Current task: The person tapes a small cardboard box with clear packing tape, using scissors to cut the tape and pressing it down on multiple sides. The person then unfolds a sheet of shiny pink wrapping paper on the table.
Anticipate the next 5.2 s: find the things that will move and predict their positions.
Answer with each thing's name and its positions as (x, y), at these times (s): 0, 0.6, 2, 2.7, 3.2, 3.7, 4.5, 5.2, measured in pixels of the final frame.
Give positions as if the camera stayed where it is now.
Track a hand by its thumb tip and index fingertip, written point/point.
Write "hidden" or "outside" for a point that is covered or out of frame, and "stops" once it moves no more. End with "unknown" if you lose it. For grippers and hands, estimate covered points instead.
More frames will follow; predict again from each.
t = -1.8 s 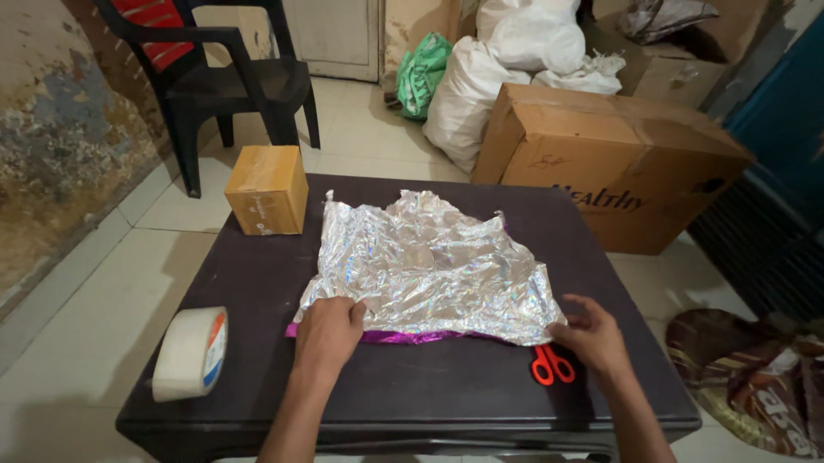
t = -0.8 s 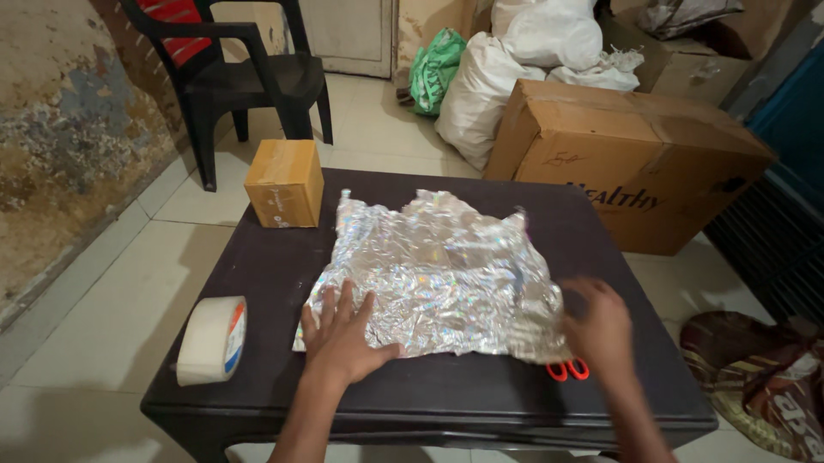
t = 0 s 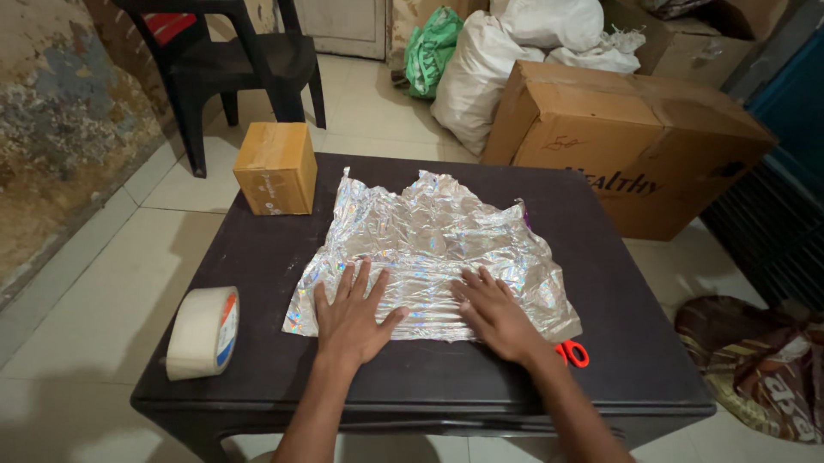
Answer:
shiny pink and silver wrapping paper: (430, 262) (432, 259) (391, 243) (421, 270) (427, 274) (429, 281) (429, 285) (430, 294)
orange-handled scissors: (568, 347) (568, 347) (568, 347) (568, 347) (568, 347) (575, 333) (529, 261) (474, 229)
left hand: (405, 309)/(384, 269) (430, 337)/(427, 328) (355, 299)/(363, 283) (420, 296)/(389, 251) (440, 317)/(417, 267) (454, 309)/(431, 289) (449, 286)/(436, 256) (404, 284)/(366, 253)
right hand: (463, 308)/(456, 280) (483, 324)/(482, 319) (423, 179)/(450, 132) (472, 333)/(479, 279) (566, 318)/(568, 306) (581, 345)/(580, 329) (535, 293)/(549, 271) (466, 253)/(483, 234)

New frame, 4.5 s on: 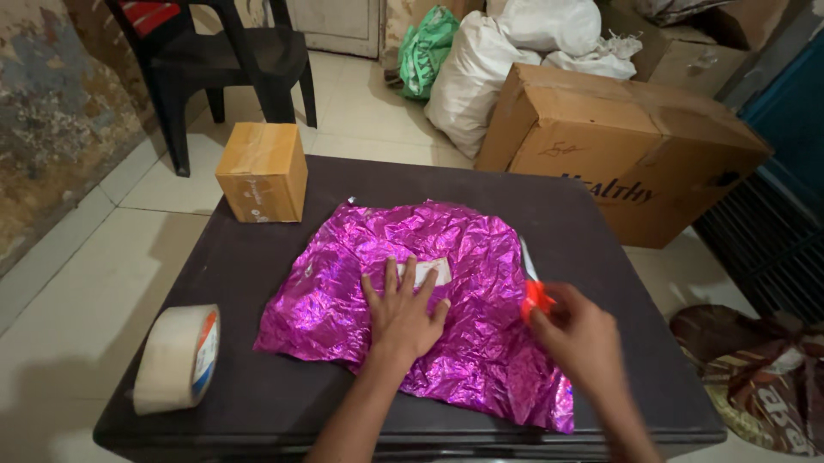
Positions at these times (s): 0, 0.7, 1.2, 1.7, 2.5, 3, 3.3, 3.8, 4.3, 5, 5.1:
shiny pink and silver wrapping paper: (422, 301) (423, 310) (432, 312) (426, 313) (430, 310) (434, 313) (434, 312) (429, 306) (432, 307) stops
orange-handled scissors: (534, 291) (472, 248) (513, 245) (483, 243) (566, 237) (610, 278) (604, 283) stops
left hand: (443, 302)/(429, 270) (395, 301)/(356, 266) (397, 305)/(349, 269) (388, 283)/(361, 247) (356, 270)/(317, 237) (394, 280)/(358, 240) (399, 289)/(364, 250) (397, 287)/(367, 250) (383, 284)/(339, 248) (417, 322)/(381, 283) (412, 332)/(375, 292)
right hand: (533, 313)/(547, 288) (461, 267)/(479, 247) (501, 265)/(528, 243) (472, 263)/(495, 231) (559, 244)/(586, 232) (608, 286)/(623, 277) (612, 292)/(623, 290) (409, 262)/(427, 235) (490, 260)/(508, 234) (432, 319)/(444, 285) (449, 321)/(465, 282)

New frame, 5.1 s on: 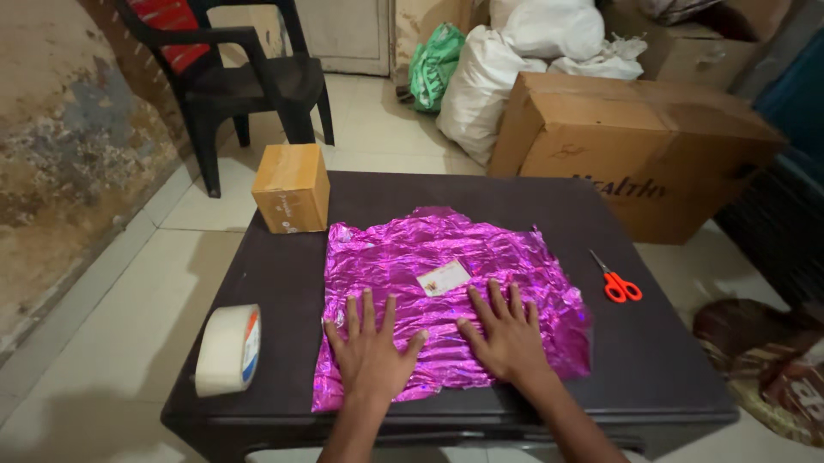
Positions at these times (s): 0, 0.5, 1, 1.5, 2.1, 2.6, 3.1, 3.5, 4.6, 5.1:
shiny pink and silver wrapping paper: (445, 305) (437, 307) (441, 308) (443, 306) (457, 298) (463, 301) (466, 308) stops
left hand: (424, 333)/(388, 296) (396, 336)/(356, 298) (342, 327)/(304, 301) (364, 332)/(335, 300) (348, 338)/(312, 308) (342, 293)/(325, 285) (342, 297)/(334, 300) (341, 293)/(333, 298) (341, 286)/(332, 293) (338, 304)/(338, 305)
right hand: (459, 322)/(474, 285) (530, 333)/(538, 295) (532, 334)/(544, 295) (495, 328)/(504, 291) (540, 322)/(556, 285) (450, 332)/(452, 302) (359, 329)/(365, 286) (357, 330)/(364, 288) stops

